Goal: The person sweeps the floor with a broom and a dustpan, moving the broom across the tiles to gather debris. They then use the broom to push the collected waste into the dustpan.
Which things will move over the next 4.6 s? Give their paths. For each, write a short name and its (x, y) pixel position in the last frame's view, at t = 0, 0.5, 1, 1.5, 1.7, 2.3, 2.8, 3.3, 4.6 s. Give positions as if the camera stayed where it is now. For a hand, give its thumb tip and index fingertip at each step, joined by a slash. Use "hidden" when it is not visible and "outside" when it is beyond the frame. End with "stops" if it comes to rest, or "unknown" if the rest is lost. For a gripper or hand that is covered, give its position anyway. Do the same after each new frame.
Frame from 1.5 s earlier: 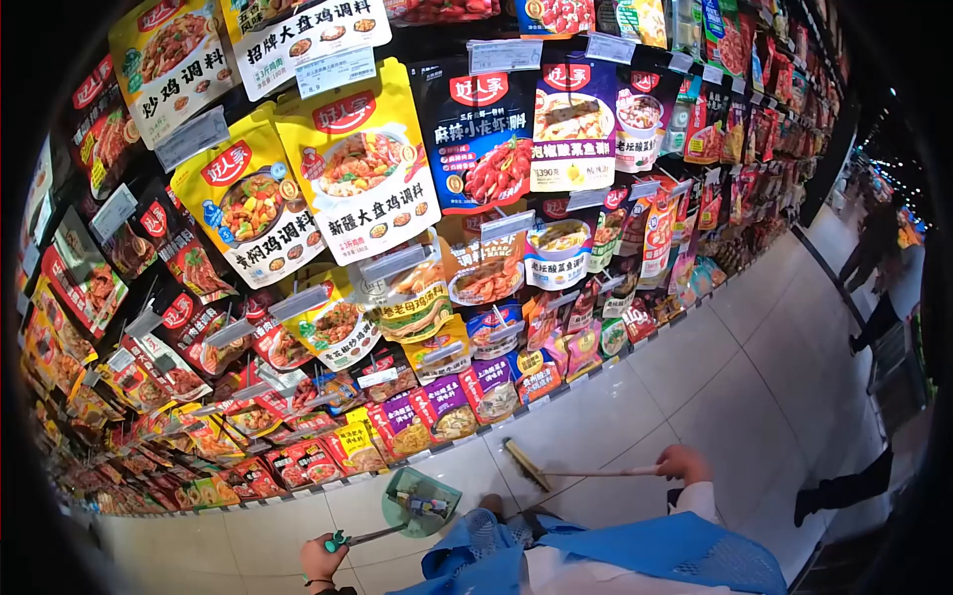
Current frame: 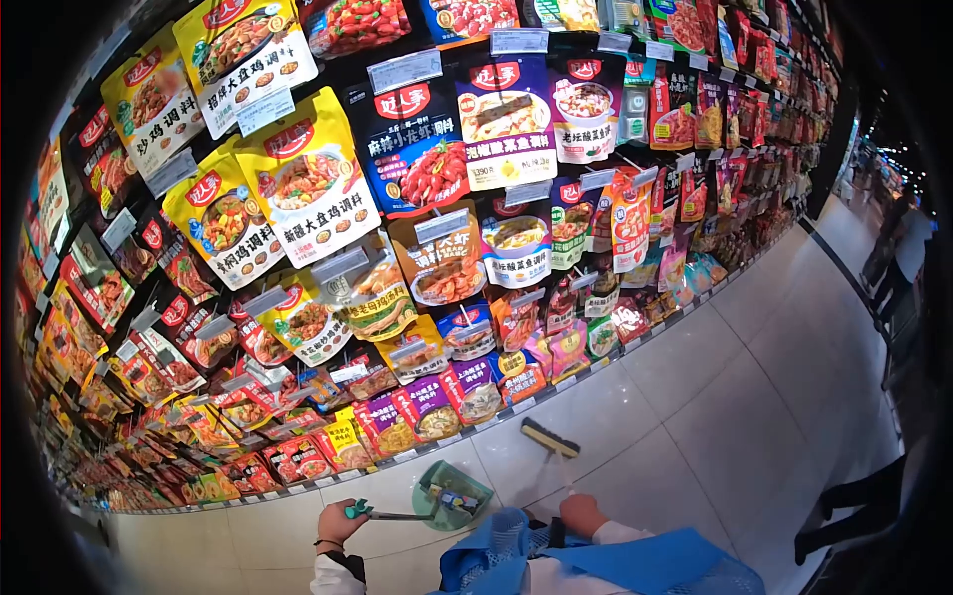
broom with pale handle: (549, 440) (478, 492) (532, 456) (558, 451) (555, 451) (500, 464) (476, 491) (495, 496) (469, 490)
right hand: (566, 514)/(567, 515) (566, 523)/(567, 519) (634, 504)/(635, 495) (628, 488)/(630, 492) (619, 494)/(623, 496) (568, 516)/(571, 513) (598, 516)/(593, 509) (620, 530)/(615, 520) (571, 532)/(567, 528)

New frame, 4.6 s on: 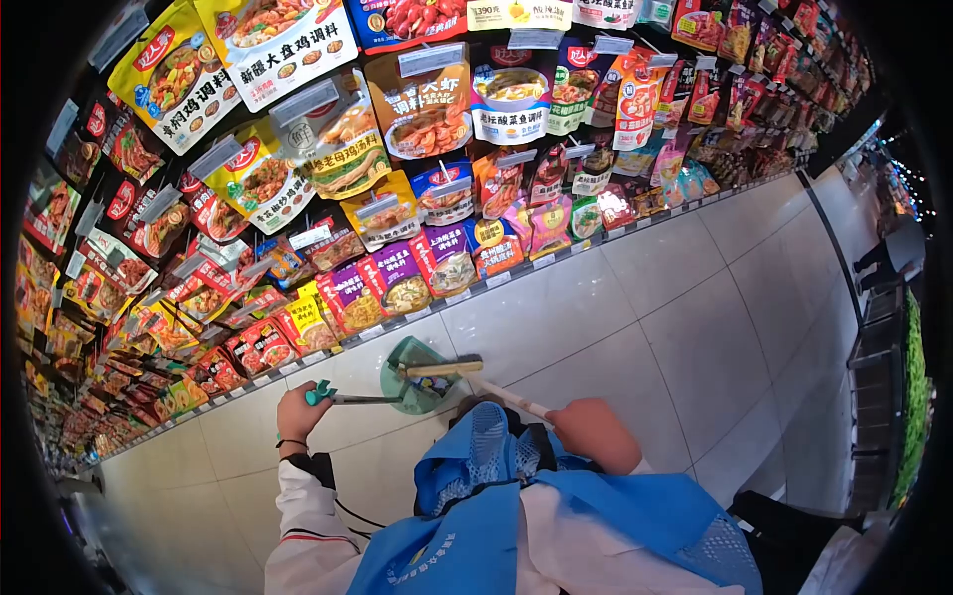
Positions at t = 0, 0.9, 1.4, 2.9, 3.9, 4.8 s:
broom with pale handle: (445, 369) (440, 406) (460, 378) (414, 451) (516, 381) (565, 360)
green long-handled dustpan: hidden (422, 378) (414, 385) (398, 390) (408, 378) (421, 378)
right hand: (562, 426)/(556, 421) (606, 432)/(595, 420) (588, 455)/(583, 441) (570, 534)/(567, 519) (617, 464)/(618, 446) (639, 419)/(636, 406)

